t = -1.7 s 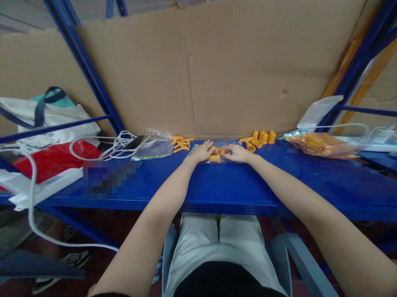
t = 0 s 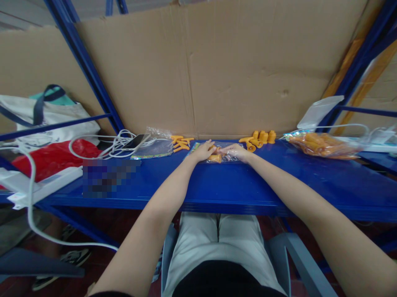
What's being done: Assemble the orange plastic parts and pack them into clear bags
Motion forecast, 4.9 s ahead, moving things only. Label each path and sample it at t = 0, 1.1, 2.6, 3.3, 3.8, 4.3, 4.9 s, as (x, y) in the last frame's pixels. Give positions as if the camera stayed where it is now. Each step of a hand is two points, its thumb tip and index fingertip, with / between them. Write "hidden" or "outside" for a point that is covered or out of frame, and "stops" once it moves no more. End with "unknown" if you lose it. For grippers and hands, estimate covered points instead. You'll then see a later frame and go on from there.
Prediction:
orange Y-shaped plastic assembly: (251, 146) (251, 146) (249, 147) (249, 144) (256, 128) (254, 130) (242, 140)
right hand: (217, 151)/(217, 153) (215, 155)/(214, 151) (246, 141)/(247, 144) (245, 147)/(244, 142) (249, 131)/(254, 127) (248, 133)/(250, 130) (244, 145)/(245, 147)

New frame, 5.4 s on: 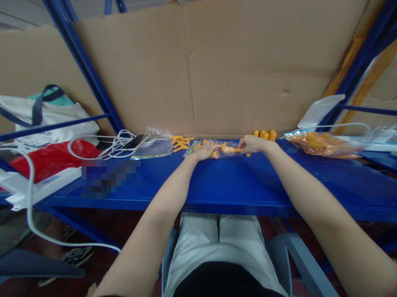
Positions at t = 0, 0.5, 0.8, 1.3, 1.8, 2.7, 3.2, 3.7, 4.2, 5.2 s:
orange Y-shaped plastic assembly: (234, 149) (228, 150) (226, 150) (226, 150) (224, 150) (218, 151) (218, 152) (218, 152) hidden hidden
right hand: (243, 152)/(239, 153) (232, 152)/(228, 153) (228, 153)/(226, 155) (231, 153)/(230, 150) (228, 148)/(230, 145) (223, 152)/(222, 148) (222, 149)/(219, 147) (226, 139)/(223, 143) (226, 137)/(226, 141) (250, 147)/(247, 146)

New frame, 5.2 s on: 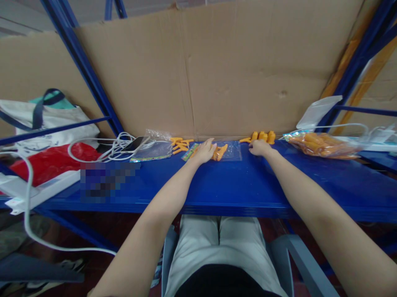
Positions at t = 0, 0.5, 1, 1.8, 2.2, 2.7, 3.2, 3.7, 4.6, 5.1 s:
orange Y-shaped plastic assembly: (250, 142) (249, 148) (250, 150) (248, 145) (239, 147) (229, 147) (226, 149) (225, 151) (221, 151) (220, 150)
left hand: (214, 144)/(213, 138) (214, 144)/(213, 139) (213, 142)/(212, 138) (201, 139)/(198, 143) (202, 140)/(199, 143) (202, 140)/(201, 143) (201, 141)/(198, 143) stops
right hand: (249, 149)/(246, 147) (250, 149)/(243, 146) (251, 149)/(251, 139) (257, 143)/(252, 143) (246, 147)/(241, 149) (234, 150)/(232, 150) (228, 148)/(225, 144) (226, 150)/(219, 148) (222, 146)/(225, 152) (225, 146)/(227, 148)

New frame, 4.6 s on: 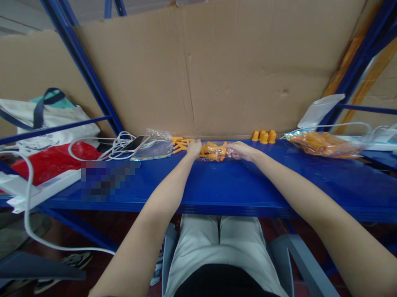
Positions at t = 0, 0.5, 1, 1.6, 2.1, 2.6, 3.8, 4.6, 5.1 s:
clear plastic bag with orange parts: (214, 151) (214, 151) (214, 151) (214, 152) (215, 151) (214, 150) (216, 155) (216, 158) (223, 158)
right hand: (222, 146)/(226, 152) (225, 145)/(227, 147) (220, 149)/(226, 154) (220, 150)/(227, 156) (224, 151)/(228, 153) (223, 150)/(222, 150) (234, 140)/(235, 142) (232, 145)/(235, 151) (234, 147)/(235, 147)

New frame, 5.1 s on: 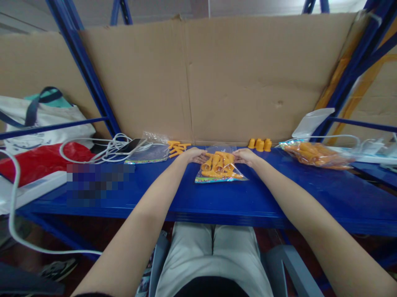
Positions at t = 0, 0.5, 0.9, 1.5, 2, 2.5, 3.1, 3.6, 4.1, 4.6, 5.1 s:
left hand: (207, 151)/(207, 156) (210, 152)/(211, 150) (204, 155)/(206, 151) (202, 156)/(206, 153) (202, 160)/(205, 161) (211, 155)/(204, 162) (224, 157)/(222, 150) (227, 159)/(219, 149) (223, 159)/(222, 150) (225, 162)/(223, 153) (222, 163)/(220, 154)
right hand: (231, 153)/(232, 153) (231, 152)/(232, 152) (230, 156)/(228, 154) (231, 158)/(233, 155) (236, 157)/(232, 161) (224, 154)/(230, 158) (219, 156)/(212, 153) (217, 157)/(211, 155) unknown

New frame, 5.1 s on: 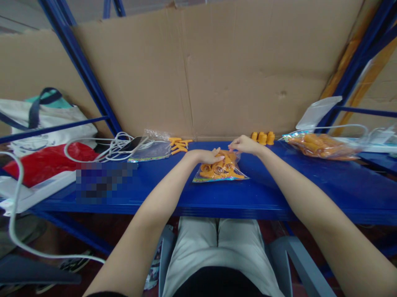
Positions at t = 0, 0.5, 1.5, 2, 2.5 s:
clear plastic bag with orange parts: (220, 166) (222, 161) (221, 157) stops
left hand: (224, 159)/(222, 149) (224, 152)/(219, 145) (215, 146)/(214, 143) (215, 147)/(216, 150) (214, 148)/(215, 151)
right hand: (227, 146)/(228, 152) (225, 148)/(225, 153) (225, 147)/(224, 152) (221, 142)/(224, 146) (216, 145)/(223, 147)

